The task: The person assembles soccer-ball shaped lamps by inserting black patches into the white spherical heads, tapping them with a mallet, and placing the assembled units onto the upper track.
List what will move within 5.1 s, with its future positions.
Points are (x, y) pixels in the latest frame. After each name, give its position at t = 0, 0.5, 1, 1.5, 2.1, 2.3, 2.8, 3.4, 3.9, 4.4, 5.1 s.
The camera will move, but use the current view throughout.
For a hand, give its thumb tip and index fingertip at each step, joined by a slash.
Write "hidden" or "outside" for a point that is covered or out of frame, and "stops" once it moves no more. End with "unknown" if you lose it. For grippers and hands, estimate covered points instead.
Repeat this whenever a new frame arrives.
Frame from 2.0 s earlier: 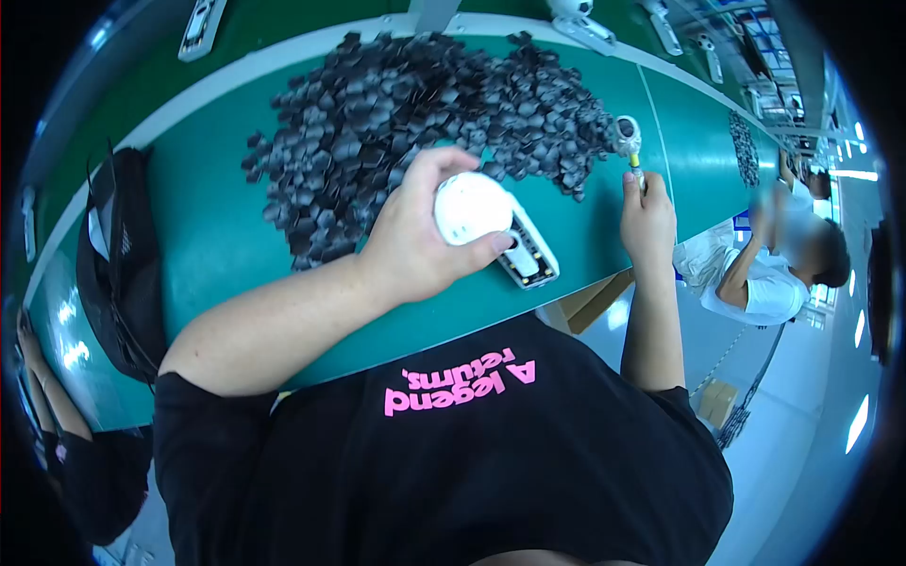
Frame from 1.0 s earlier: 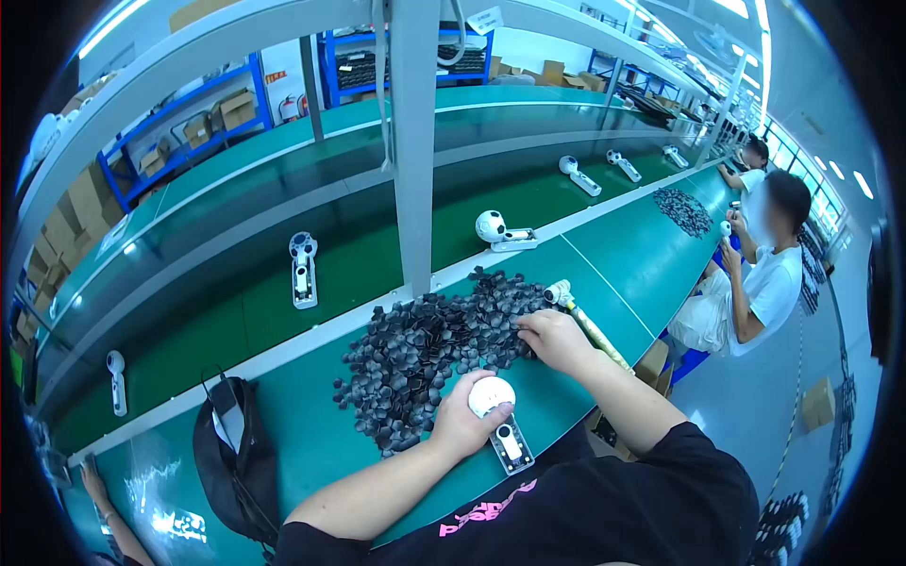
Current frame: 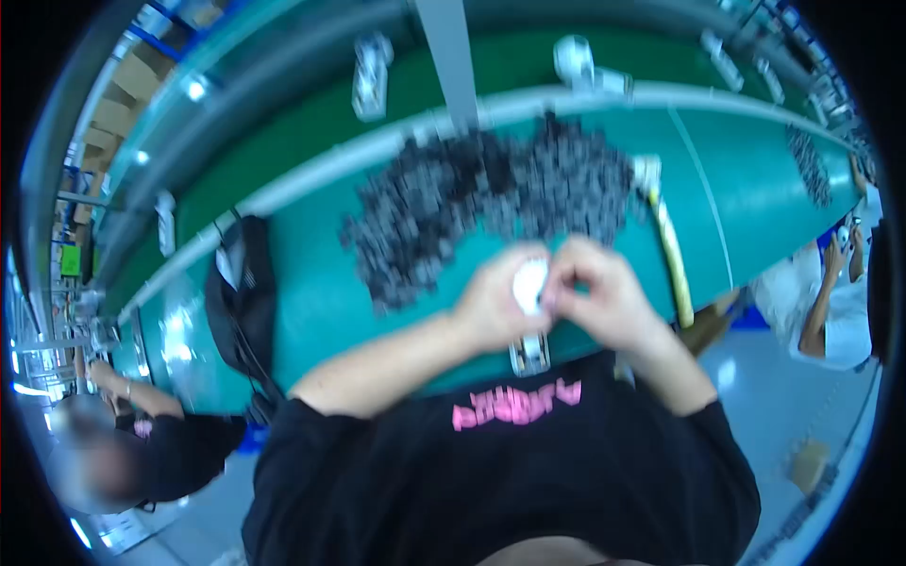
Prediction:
white soccer-ball lamp: (531, 311) (527, 311) (517, 300) (520, 303) (508, 310) (490, 316) (499, 308) (516, 298) stops
yellow-handled wrapped mallet: (667, 233) (667, 233) (672, 214) (577, 310) (675, 227) (675, 243) (675, 243) (675, 243) (675, 243) (675, 243) (595, 329)
black pentagon patch: (552, 294) (534, 305) (515, 278) (506, 290) (494, 305) (449, 319) (464, 312) (481, 305) stops
black pentagon patch: hidden hidden hidden hidden hidden hidden (579, 240) (526, 284) (502, 303) (511, 299) (510, 300)
left hand: (551, 315)/(547, 262) (550, 322)/(544, 268) (542, 297)/(524, 249) (543, 301)/(525, 248) (511, 321)/(507, 263) (488, 327)/(482, 271) (504, 317)/(480, 270) (520, 311)/(511, 257) (518, 316)/(513, 265) (522, 316)/(513, 268) unknown
right hand: (548, 299)/(552, 293) (549, 306)/(546, 298) (666, 211)/(679, 211) (575, 321)/(592, 313) (668, 225)/(678, 210) (606, 245)/(605, 224) (593, 248)/(589, 238) (541, 295)/(535, 287) (515, 304)/(510, 293) (661, 219)/(679, 205) (591, 342)/(600, 332)

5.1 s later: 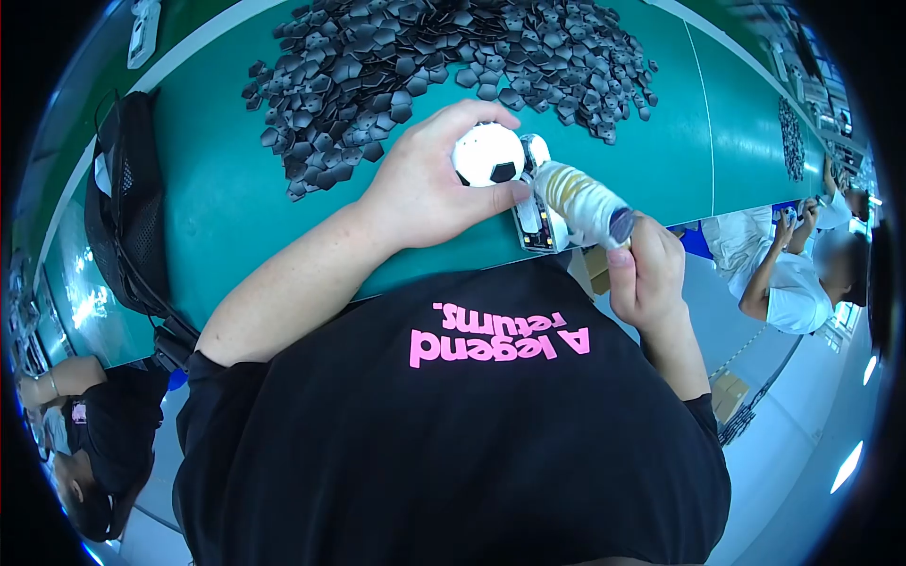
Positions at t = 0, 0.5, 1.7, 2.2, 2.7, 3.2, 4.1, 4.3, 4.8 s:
white soccer-ball lamp: (508, 177) (506, 176) (514, 179) (480, 173) (492, 186) (477, 184) (496, 181) (496, 208) (489, 204)
yellow-handled wrapped mallet: (609, 229) (590, 224) (653, 145) (687, 154) stops
black pentagon patch: (501, 174) (499, 175) (507, 179) (472, 167) (496, 167) (495, 157) (535, 159) hidden hidden
black pentagon patch: hidden hidden hidden hidden (617, 124) (520, 159) (557, 155) (546, 191) (528, 176)
right hand: (609, 247)/(615, 235) (588, 244)/(601, 227) (638, 162)/(639, 160) (631, 156)/(643, 128) (622, 132)/(627, 121) (550, 179)/(533, 163) (559, 164)/(571, 142) (558, 193)/(566, 180) (532, 197)/(538, 194)

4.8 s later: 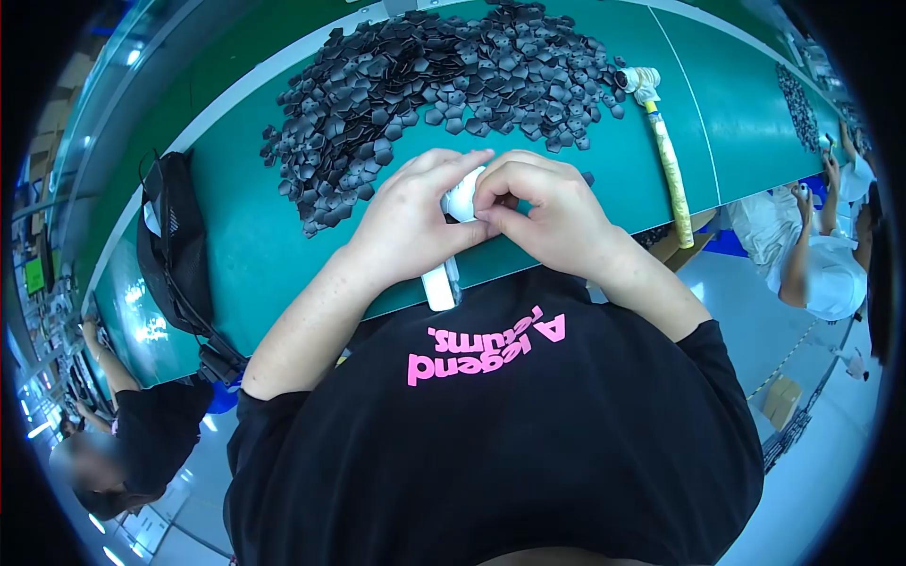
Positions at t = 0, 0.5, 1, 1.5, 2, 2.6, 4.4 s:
white soccer-ball lamp: (456, 224) (455, 209) (439, 204) (441, 208) (444, 212) outside hidden
yellow-handled wrapped mallet: (665, 151) (665, 151) (566, 185) (552, 175) (617, 105) (669, 110) (668, 105)
black pentagon patch: (481, 193) (472, 185) (462, 169) (462, 170) (476, 196) hidden hidden
left hand: (490, 227)/(488, 161) (480, 198)/(466, 146) (466, 192)/(454, 146) (467, 194)/(452, 156) (476, 215)/(468, 151) (250, 26)/(232, 9) unknown
right hand: (489, 211)/(488, 207) (639, 109)/(657, 98) (578, 196)/(587, 189) (553, 200)/(568, 192) (606, 121)/(621, 120) (660, 119)/(676, 121) (659, 116)/(673, 114)

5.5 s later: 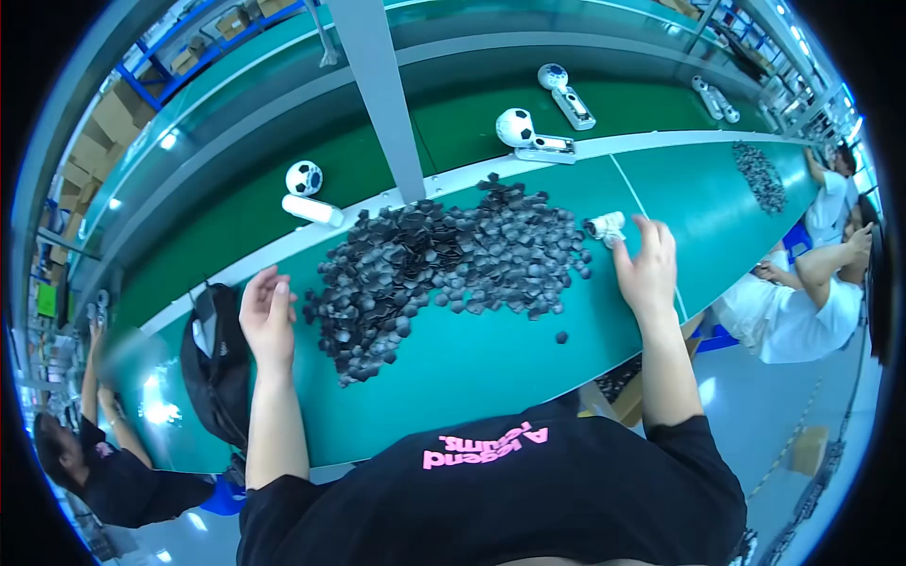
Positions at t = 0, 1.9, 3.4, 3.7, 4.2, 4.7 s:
left hand: (281, 283)/(274, 268) (295, 302)/(293, 297) (316, 273)/(306, 255) (305, 275)/(299, 271) (300, 273)/(295, 271) (298, 273)/(293, 270)
right hand: (622, 241)/(639, 218) (484, 258)/(487, 247) (519, 230)/(528, 210) (508, 240)/(515, 210) (505, 240)/(511, 223) (512, 230)/(509, 219)

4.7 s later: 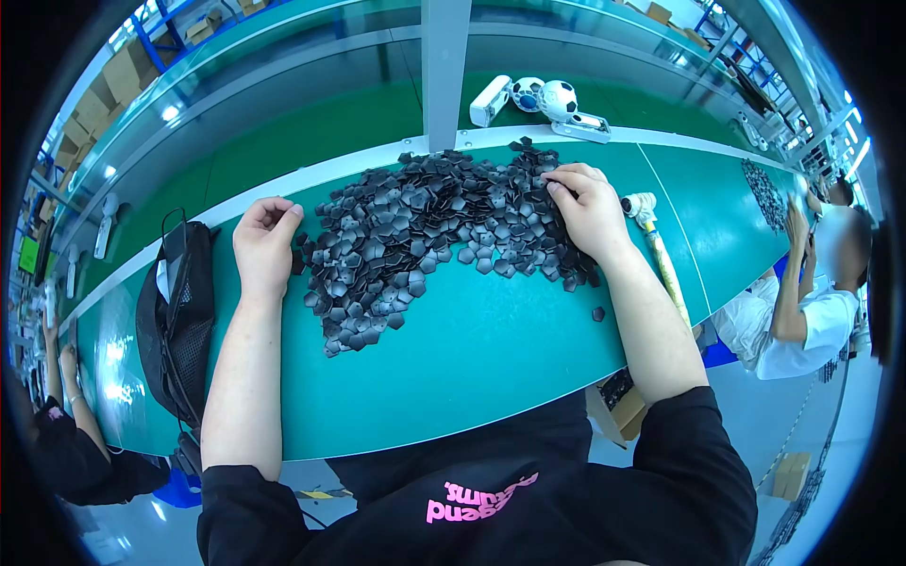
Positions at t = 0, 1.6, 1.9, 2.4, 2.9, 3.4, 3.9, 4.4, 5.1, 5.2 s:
black pentagon patch: (546, 178) (552, 173) (559, 171) (595, 150) (590, 148) (580, 141) (492, 226) (512, 220) (509, 206) (507, 211)
white soccer-ball lamp: (572, 113) (572, 113) (572, 113) (572, 113) (572, 113) (569, 106) (613, 110) stops
left hand: (295, 208)/(290, 205) (300, 212)/(297, 208) (302, 210)/(299, 207) (303, 210)/(300, 206) (308, 210)/(305, 208) (310, 211)/(307, 210) stops
right hand: (554, 187)/(550, 177) (559, 182)/(558, 173) (563, 177)/(564, 167) (593, 155)/(597, 151) (592, 151)/(592, 148) (579, 148)/(576, 143) (509, 231)/(499, 224) (528, 221)/(524, 213) (525, 216)/(515, 203) (522, 221)/(513, 210)

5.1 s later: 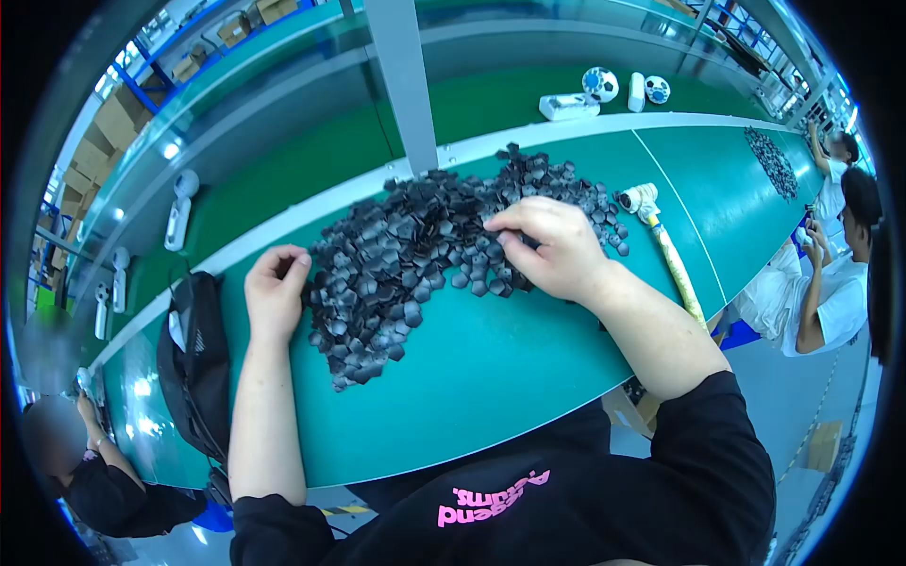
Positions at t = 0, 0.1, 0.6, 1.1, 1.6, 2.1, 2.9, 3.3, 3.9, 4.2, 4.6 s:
black pentagon patch: (491, 229) (490, 234) (489, 232) (489, 227) hidden hidden hidden hidden (481, 328) (473, 329) (472, 318)
white soccer-ball lamp: (181, 208) (181, 208) (181, 208) (181, 208) (181, 208) (254, 141) (249, 358) (545, 365) (404, 350) (388, 313) (417, 315)
left hand: (306, 260)/(304, 258) (307, 257)/(305, 254) (327, 273)/(321, 257) (324, 271)/(318, 256) (230, 197)/(188, 202) (228, 188)/(201, 203) (232, 296)/(212, 286) (360, 295)/(349, 250) (496, 358)/(479, 309) (495, 369)/(486, 293) (495, 358)/(475, 306)
right hand: (509, 236)/(496, 226) (507, 242)/(495, 233) (505, 237)/(496, 226) (500, 234)/(495, 222) (507, 230)/(502, 224) (521, 210)/(513, 206) (505, 232)/(496, 223) (506, 252)/(500, 243) (490, 333)/(480, 321) (482, 335)/(473, 320) (478, 320)/(468, 308)

